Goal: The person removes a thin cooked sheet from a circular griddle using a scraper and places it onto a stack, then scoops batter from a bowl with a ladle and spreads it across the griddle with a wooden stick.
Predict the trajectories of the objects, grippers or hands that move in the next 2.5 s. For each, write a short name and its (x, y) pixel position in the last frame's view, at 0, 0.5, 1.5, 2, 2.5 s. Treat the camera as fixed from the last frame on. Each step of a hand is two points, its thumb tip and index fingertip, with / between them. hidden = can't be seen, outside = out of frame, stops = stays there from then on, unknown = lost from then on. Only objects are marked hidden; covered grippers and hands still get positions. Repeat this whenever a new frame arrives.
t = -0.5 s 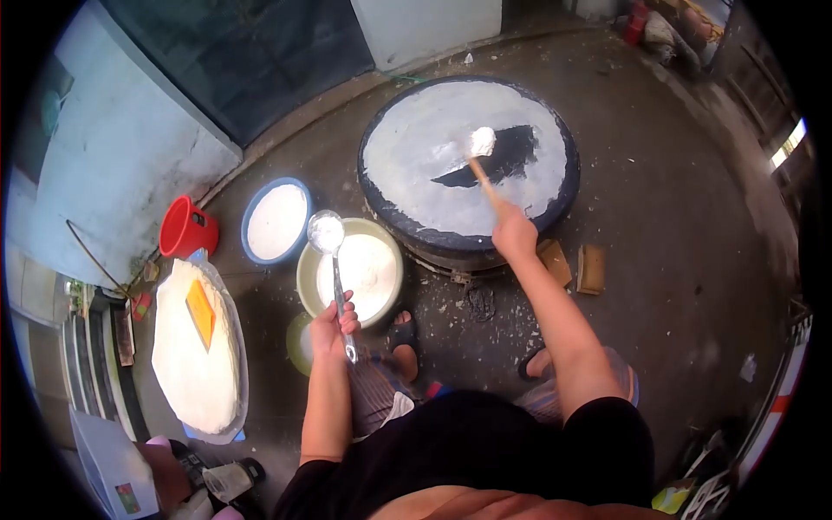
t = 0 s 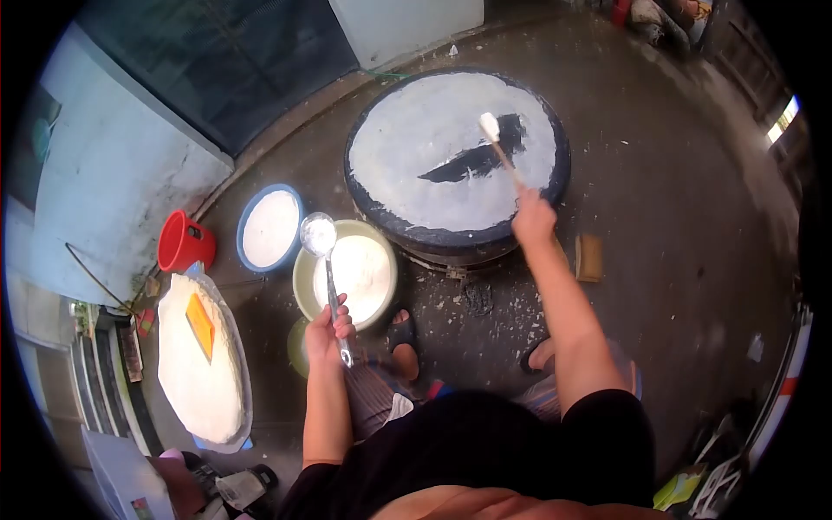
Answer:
wooden spreading stick: (504, 160) (533, 155) (534, 174) (530, 182) (500, 206)
right hand: (525, 209)/(522, 190) (546, 204)/(548, 184) (571, 204)/(564, 197) (552, 222)/(552, 212) (522, 241)/(518, 231)

